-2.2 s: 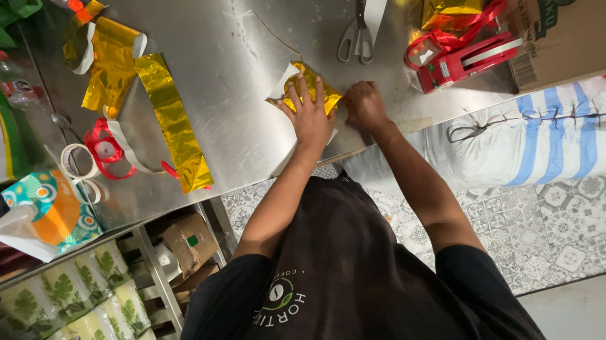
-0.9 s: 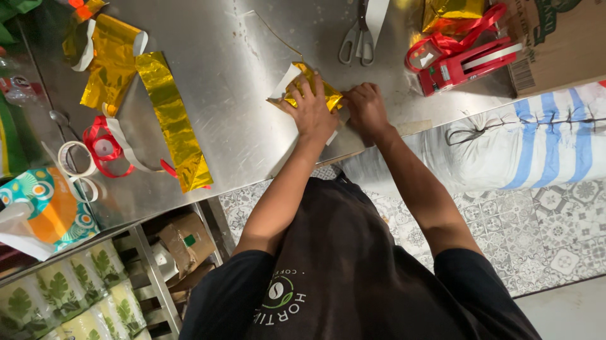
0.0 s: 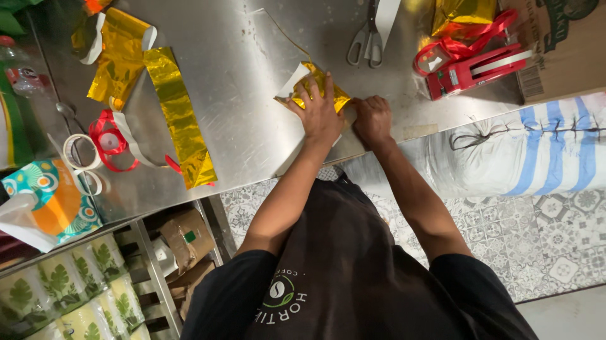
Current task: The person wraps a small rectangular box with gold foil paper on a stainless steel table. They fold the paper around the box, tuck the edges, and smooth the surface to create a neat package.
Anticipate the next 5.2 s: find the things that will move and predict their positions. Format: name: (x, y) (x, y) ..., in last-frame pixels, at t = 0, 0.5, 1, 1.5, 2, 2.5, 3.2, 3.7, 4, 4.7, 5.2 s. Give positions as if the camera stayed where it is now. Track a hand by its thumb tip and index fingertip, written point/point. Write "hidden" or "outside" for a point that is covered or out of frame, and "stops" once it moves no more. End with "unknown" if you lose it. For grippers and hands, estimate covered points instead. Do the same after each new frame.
small box wrapped in gold foil: (317, 100) (319, 103) (323, 103) (328, 102) (330, 100) (331, 101) (324, 105) (323, 106) (322, 105) (316, 99) (316, 96)
left hand: (341, 113)/(325, 73) (333, 106)/(315, 68) (316, 92)/(316, 81) (316, 93)/(316, 80) (321, 93)/(316, 80) (304, 98)/(301, 94) (295, 113)/(286, 97) (298, 109)/(295, 87) (300, 106)/(293, 89) (326, 124)/(339, 107) (322, 120)/(342, 95)
right hand: (359, 109)/(352, 99) (346, 107)/(341, 92) (342, 112)/(349, 100) (339, 107)/(338, 103) (342, 110)/(354, 92) (366, 122)/(366, 106) (349, 123)/(365, 107) (351, 120)/(366, 105) (349, 120)/(368, 107) (353, 122)/(350, 110) (354, 106)/(351, 94)

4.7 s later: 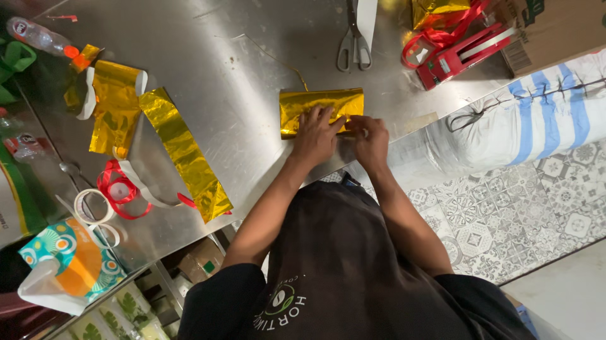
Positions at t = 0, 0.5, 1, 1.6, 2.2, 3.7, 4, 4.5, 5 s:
left hand: (335, 135)/(344, 117) (330, 131)/(345, 105) (337, 125)/(345, 107) (337, 128)/(346, 114) (341, 125)/(340, 117) (345, 119)/(344, 112) stops
right hand: (360, 129)/(355, 117) (358, 113)/(352, 102) (351, 115)/(342, 108) (347, 100)/(346, 91) (345, 100)/(349, 95) (337, 141)/(346, 134) (342, 143)/(362, 126) (345, 143)/(351, 136) (340, 142)/(347, 139)

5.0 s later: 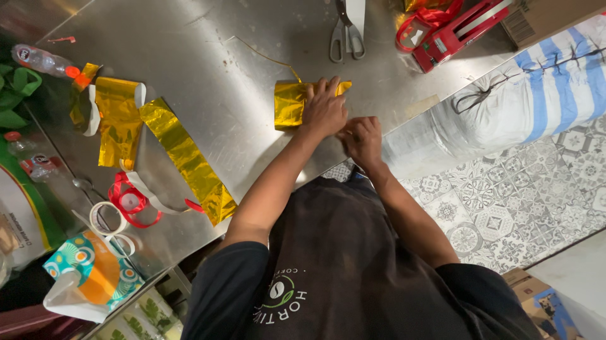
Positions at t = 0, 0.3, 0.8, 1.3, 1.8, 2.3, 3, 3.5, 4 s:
small box wrapped in gold foil: (308, 104) (308, 103) (308, 103) (309, 105) (326, 100) (328, 106) (333, 105) (337, 108) (342, 113)
left hand: (343, 111)/(341, 101) (343, 109)/(341, 101) (340, 112)/(341, 104) (337, 106)/(341, 70) (328, 103)/(308, 65) (317, 80)/(317, 83) (322, 81)/(323, 71) (322, 77)/(310, 58) (353, 115)/(346, 114)
right hand: (339, 134)/(345, 130) (340, 129)/(346, 130) (341, 130)/(347, 131) (329, 129)/(348, 104) (335, 131)/(342, 102) (347, 132)/(342, 107) (341, 134)/(347, 124) (346, 123)/(358, 117) (349, 117)/(353, 111)

